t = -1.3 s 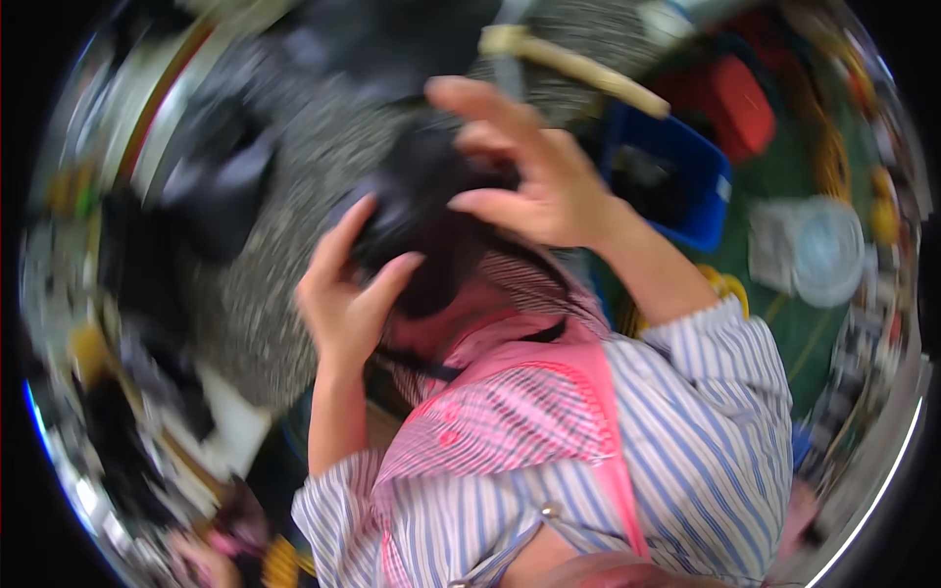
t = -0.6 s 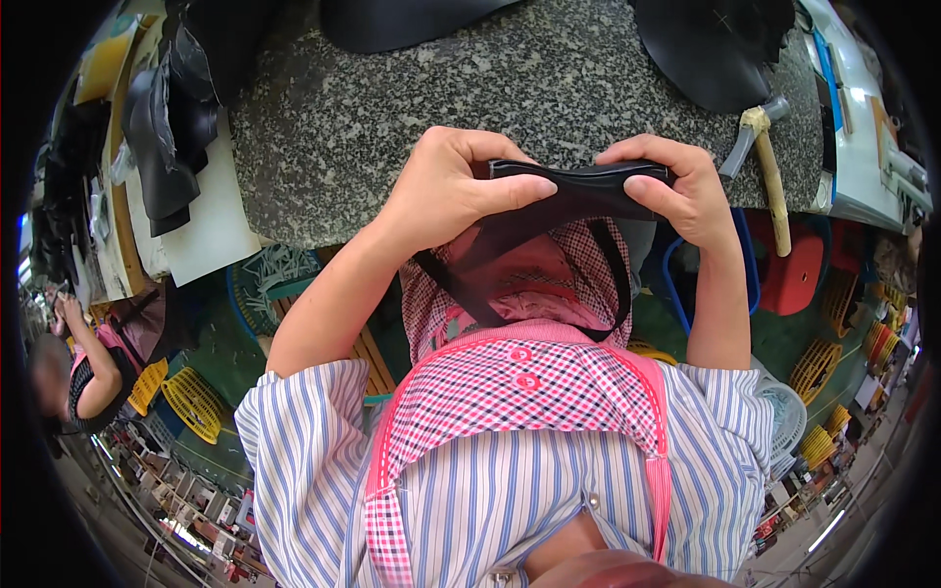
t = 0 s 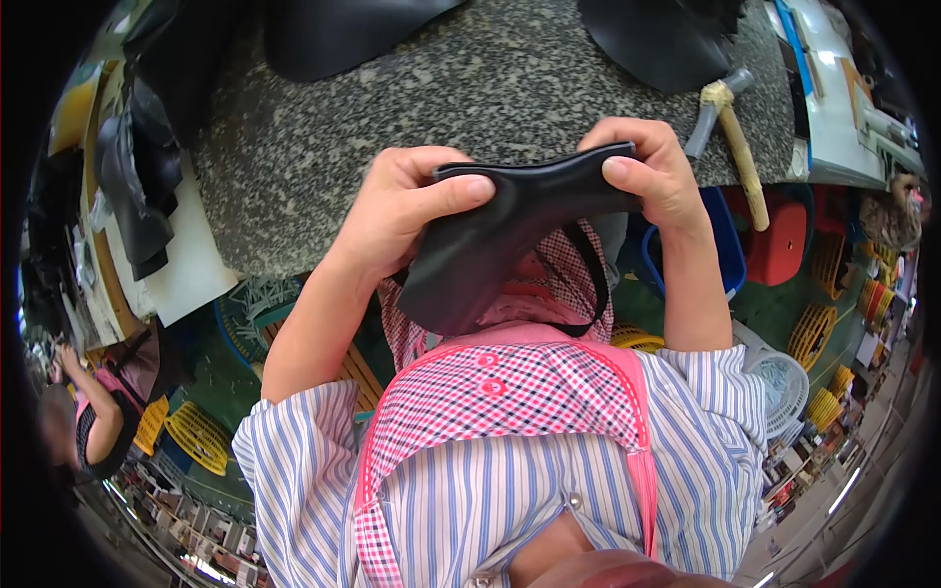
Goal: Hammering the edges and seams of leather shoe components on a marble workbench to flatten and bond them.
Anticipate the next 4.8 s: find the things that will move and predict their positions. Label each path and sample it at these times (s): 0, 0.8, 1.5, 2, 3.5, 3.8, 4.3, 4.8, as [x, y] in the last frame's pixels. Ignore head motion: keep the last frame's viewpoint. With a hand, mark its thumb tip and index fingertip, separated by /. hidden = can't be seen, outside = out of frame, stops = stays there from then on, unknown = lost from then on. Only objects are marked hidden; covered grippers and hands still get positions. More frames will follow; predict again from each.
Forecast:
black leather shoe upper: [507, 223] [512, 199] [621, 43] [635, 21] stops
black leather shoe upper: [350, 29] [350, 29] [350, 29] outside [538, 226] [542, 205] [552, 188] [544, 184]
metal hammer with taped wooden handle: [732, 129] [732, 129] [732, 129] [732, 129] [724, 111] [774, 149] [642, 215] [639, 220]
left hand: [486, 183]/[487, 189] [457, 133]/[486, 155] [381, 15]/outside outside [531, 185]/[525, 169] [526, 121]/[514, 115] [504, 201]/[541, 177] [514, 167]/[517, 143]
right hand: [590, 165]/[584, 171] [617, 143]/[604, 136] [727, 24]/outside outside [727, 133]/[740, 108] [760, 194]/[758, 168] [643, 246]/[643, 207] [643, 245]/[639, 208]

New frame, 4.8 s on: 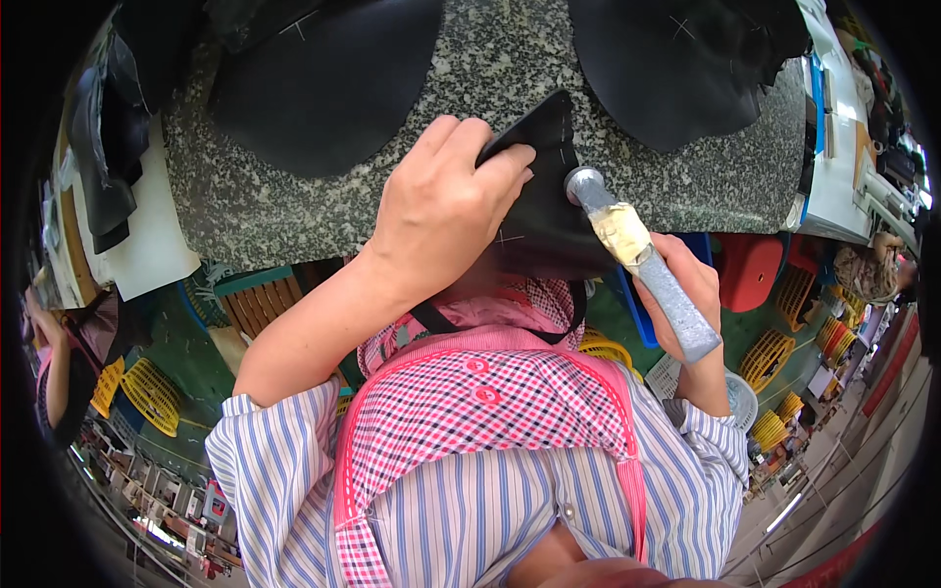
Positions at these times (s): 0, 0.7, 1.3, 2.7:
black leather shoe upper: [547, 198] [560, 200] [550, 212] [517, 198]
metal hammer with taped wooden handle: [635, 250] [718, 181] [641, 241] [627, 232]
left hand: [519, 175]/[529, 152] [512, 178]/[519, 158] [487, 237]/[514, 211] [463, 205]/[478, 181]
right hand: [634, 274]/[638, 239] [663, 221]/[677, 193] [622, 267]/[633, 252] [624, 261]/[633, 244]

